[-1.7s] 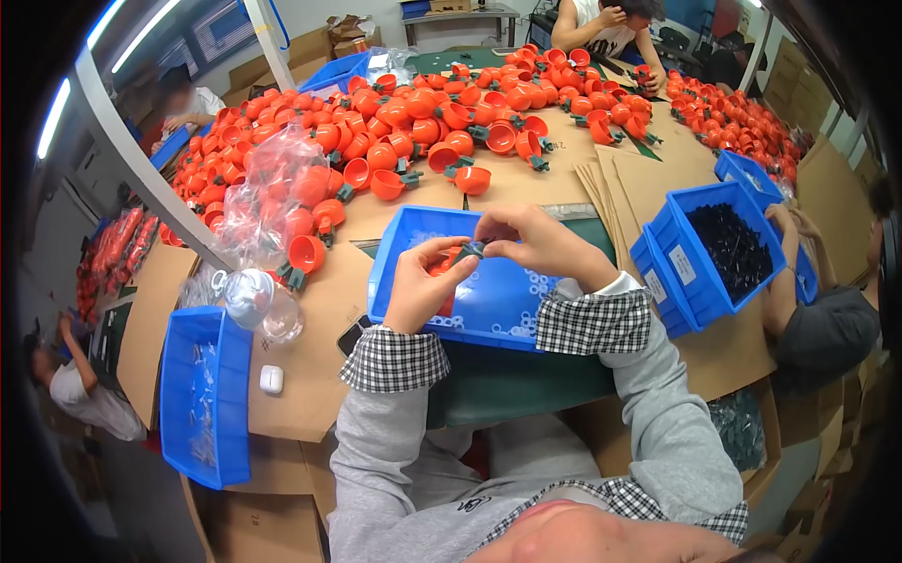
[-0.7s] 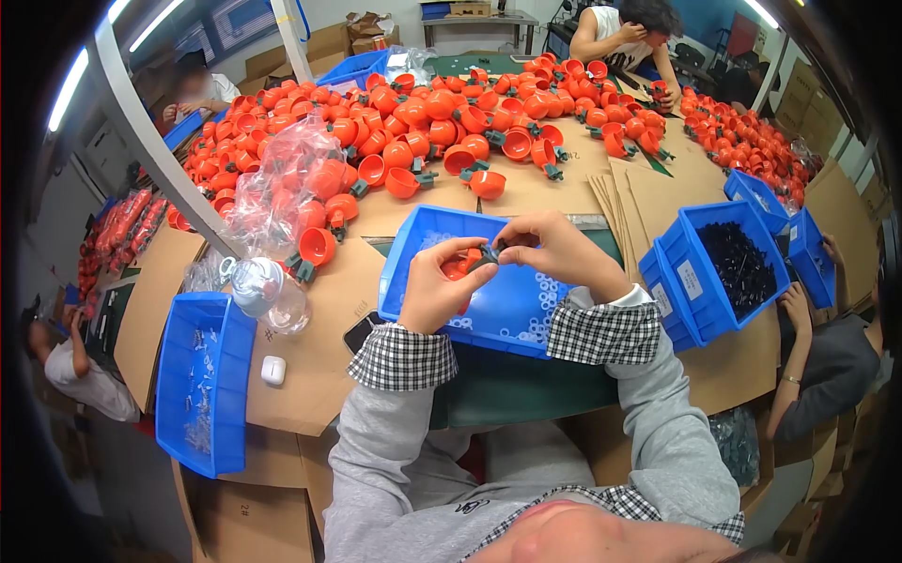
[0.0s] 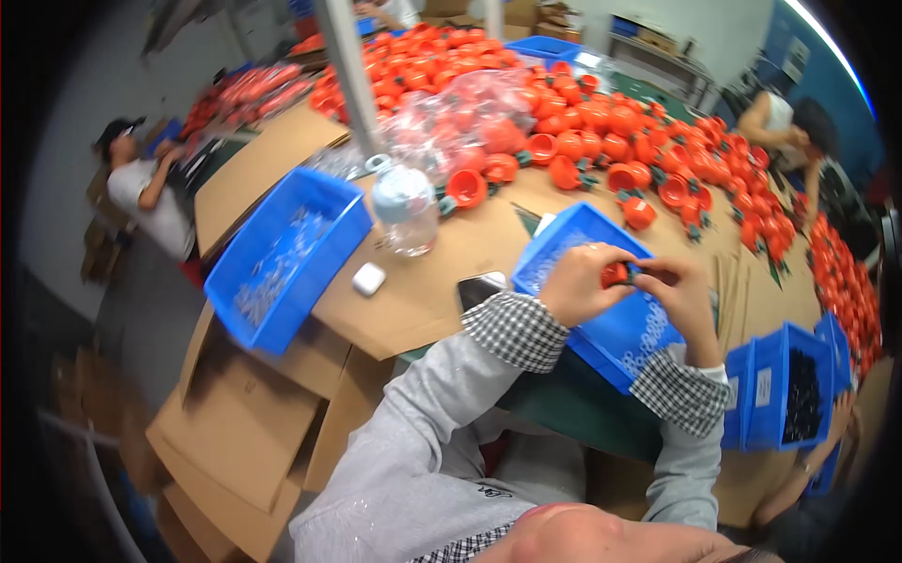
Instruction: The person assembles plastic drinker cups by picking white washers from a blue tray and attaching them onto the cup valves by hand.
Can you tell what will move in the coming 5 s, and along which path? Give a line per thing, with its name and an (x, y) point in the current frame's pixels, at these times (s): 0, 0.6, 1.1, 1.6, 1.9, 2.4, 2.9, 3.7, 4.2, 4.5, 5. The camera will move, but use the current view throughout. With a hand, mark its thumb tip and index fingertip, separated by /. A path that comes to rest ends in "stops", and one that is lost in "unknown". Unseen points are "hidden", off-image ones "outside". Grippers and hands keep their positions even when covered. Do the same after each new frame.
orange drinker cup with green valve: (613, 276) (616, 272) (613, 239) (610, 253) (608, 269) (603, 269) (606, 271) (614, 269) (614, 254) (625, 249) (621, 240)
black wing nut: (634, 269) hidden hidden hidden hidden (656, 262) (659, 262) hidden hidden hidden hidden
left hand: (628, 291)/(630, 261) (626, 281)/(621, 242) (607, 233)/(609, 220) (581, 211)/(596, 220) (596, 222)/(603, 258) (576, 213)/(609, 252) (590, 216)/(618, 255) (629, 266)/(626, 230) (596, 214)/(603, 226) (612, 229)/(613, 196) (597, 215)/(604, 201)
right hand: (640, 278)/(639, 268) (643, 261)/(642, 263) (680, 251)/(675, 255) (674, 254)/(669, 256) (664, 263)/(659, 262) (662, 264)/(656, 259) (662, 270)/(657, 255) (659, 264)/(651, 266) (671, 269)/(669, 272) (674, 258)/(668, 267) (669, 255)/(666, 263)

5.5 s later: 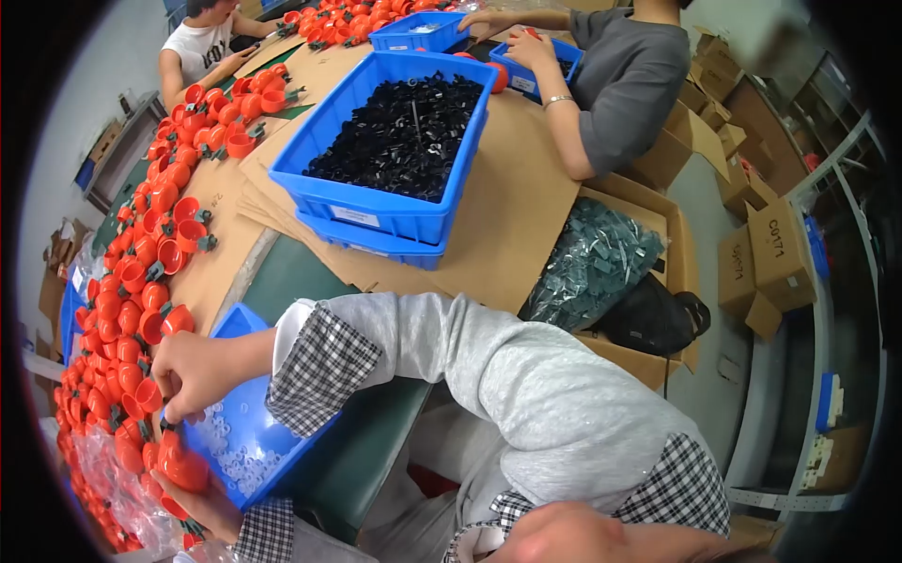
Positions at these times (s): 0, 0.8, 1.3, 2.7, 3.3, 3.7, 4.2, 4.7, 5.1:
orange drinker cup with green valve: (182, 463) (167, 445) (197, 470) hidden (187, 448) (171, 440) (160, 446) (193, 463) (192, 465)
black wing nut: hidden hidden (164, 424) hidden (167, 402) (167, 386) (159, 383) (166, 414) (171, 415)
left hand: (168, 464)/(170, 431) (156, 467)/(146, 434) (160, 462)/(190, 430) (152, 473)/(159, 435) (159, 461)/(180, 434) (164, 462)/(156, 434) (162, 477)/(136, 443) (161, 463)/(179, 438) (163, 461)/(177, 439)
right hand: (177, 420)/(183, 405) (155, 396)/(167, 390) (165, 430)/(168, 421) (163, 396)/(172, 397) (164, 403)/(172, 398) (156, 385)/(168, 382) (151, 382)/(167, 384) (174, 416)/(156, 407) (179, 416)/(168, 413)

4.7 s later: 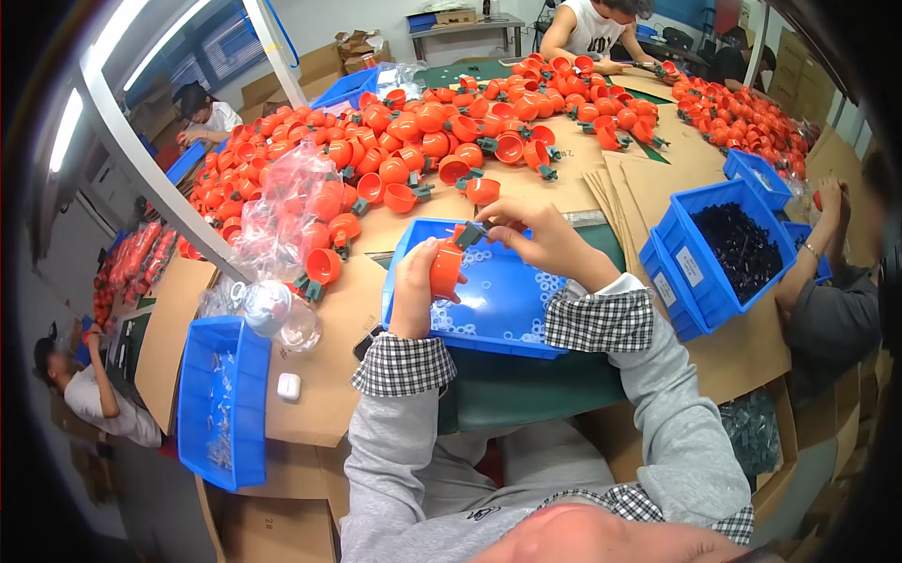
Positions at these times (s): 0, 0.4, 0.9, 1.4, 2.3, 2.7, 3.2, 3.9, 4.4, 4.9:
orange drinker cup with green valve: (445, 267) (441, 267) (437, 268) (434, 267) (451, 265) (450, 236) (451, 220) (446, 241) (442, 224) (438, 243)
black wing nut: (486, 225) (488, 230) (483, 229) (481, 229) (493, 234) (507, 218) (505, 220) (503, 224) (498, 221) (493, 219)
left hand: (428, 238)/(452, 244) (428, 239)/(450, 243) (424, 238)/(447, 244) (424, 239)/(447, 243) (423, 237)/(460, 260) (417, 239)/(423, 212) (426, 240)/(429, 212) (392, 238)/(410, 217) (412, 248)/(414, 204) (415, 234)/(433, 221)
right hand: (493, 233)/(483, 213) (494, 238)/(487, 227) (495, 241)/(485, 220) (493, 243)/(488, 227) (495, 238)/(499, 233) (503, 213)/(509, 217) (509, 207)/(514, 210) (501, 217)/(508, 218) (501, 209)/(506, 212) (493, 222)/(501, 227)

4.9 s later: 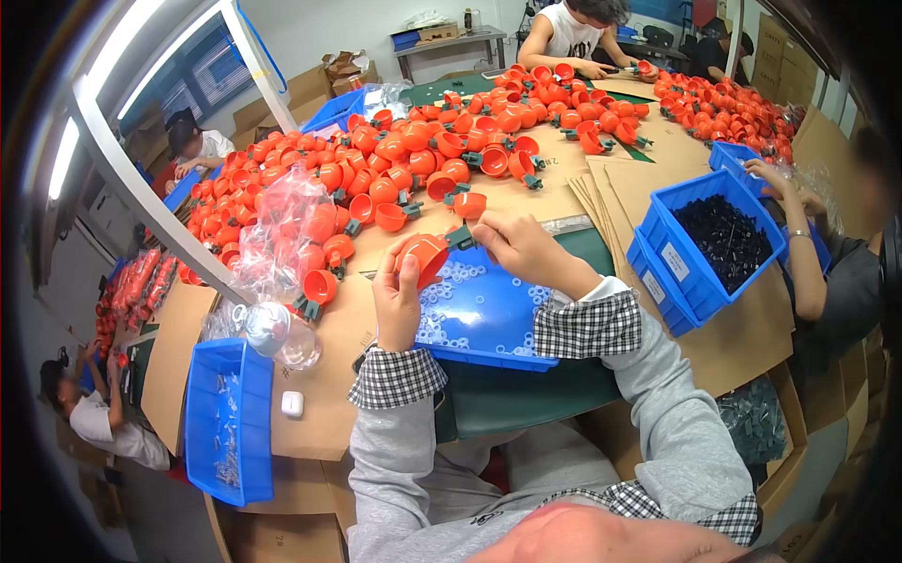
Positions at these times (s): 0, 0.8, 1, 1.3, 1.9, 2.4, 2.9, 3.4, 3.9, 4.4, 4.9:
orange drinker cup with green valve: (423, 259) (417, 261) (409, 264) (415, 262) (406, 264) (407, 265) (413, 263) (419, 260) (458, 232) hidden hidden
orange drinker cup with green valve: (469, 204) (469, 204) (469, 204) (469, 204) (469, 204) (469, 204) (469, 204) (469, 204) (469, 204) (469, 204) (430, 188)
black wing nut: (474, 232) (478, 253) (467, 243) (474, 248) (459, 245) (460, 246) (468, 247) hidden hidden hidden hidden
left hand: (400, 252)/(418, 238) (394, 253)/(410, 237) (387, 255)/(404, 239) (389, 254)/(407, 240) (379, 254)/(401, 243) (381, 254)/(403, 245) (384, 254)/(405, 244) (398, 254)/(410, 240) (390, 255)/(403, 249) (405, 259)/(416, 256) (432, 274)/(440, 279)
right hand: (474, 235)/(482, 240) (472, 237)/(479, 260) (470, 242)/(478, 240) (471, 240)/(474, 259) (468, 240)/(477, 252) (465, 247)/(466, 254) (466, 237)/(476, 270) (468, 242)/(476, 265) (507, 201)/(507, 224) (524, 163)/(519, 153) (430, 204)/(429, 197)

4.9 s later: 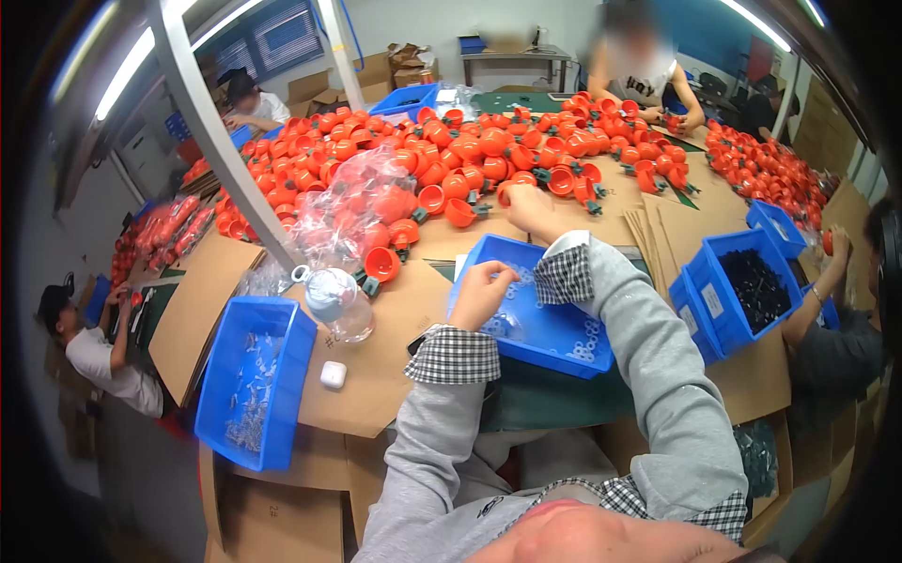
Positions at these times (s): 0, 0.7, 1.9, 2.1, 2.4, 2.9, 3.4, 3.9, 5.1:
orange drinker cup with green valve: (507, 194) (510, 265) (529, 301) (532, 304) (532, 310) (531, 316) (528, 310) (535, 304) (536, 307)
white washer: hidden hidden hidden (560, 251) (547, 265) (544, 274) (538, 273) hidden hidden
left hand: (510, 272)/(515, 278) (480, 242)/(504, 239) (527, 257)/(537, 263) (528, 259)/(541, 264) (535, 262)/(547, 275) (539, 268)/(547, 283) (525, 267)/(546, 274) (554, 287)/(552, 275) (559, 292)/(565, 267)
right hand: (509, 209)/(506, 202) (510, 284)/(508, 253) (564, 298)/(562, 297) (563, 258)/(560, 255) (555, 262)/(549, 262) (548, 265)/(551, 275) (637, 272)/(636, 279) (739, 278)/(740, 266) (586, 277)/(581, 271)

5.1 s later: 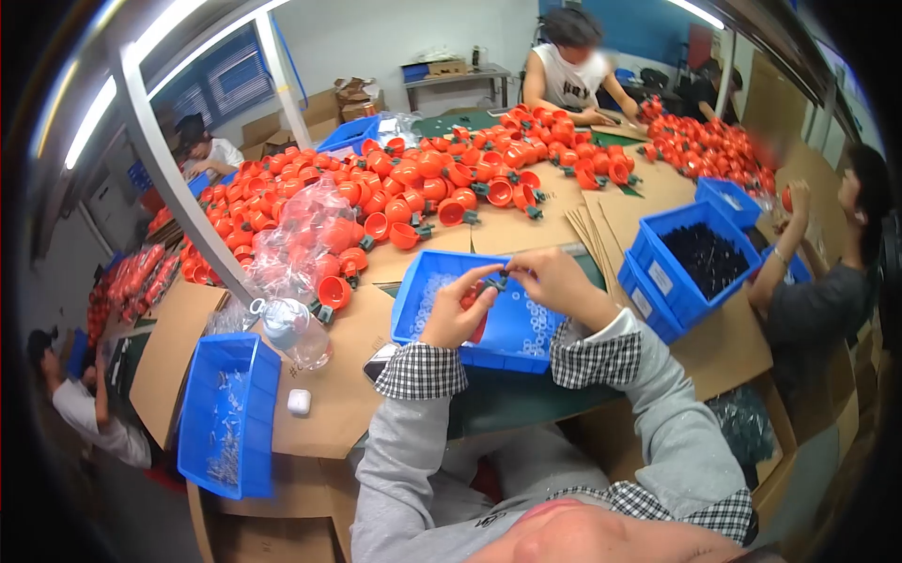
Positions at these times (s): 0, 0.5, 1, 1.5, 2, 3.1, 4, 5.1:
black wing nut: (506, 270) (501, 263) (496, 267) (497, 305) (497, 305) (499, 260) (502, 268) (497, 268)
left hand: (494, 292)/(497, 267) (489, 284)/(491, 268) (486, 282)/(489, 265) (488, 284)/(494, 271) (460, 269)/(464, 266) (486, 285)/(480, 268) (489, 287)/(481, 272) (485, 287)/(485, 274)
right hand: (519, 274)/(514, 269) (516, 261)/(509, 259) (512, 266)/(507, 263) (505, 282)/(509, 277) (501, 327)/(490, 318) (504, 272)/(496, 255) (505, 276)/(499, 264) (503, 280)/(496, 269)

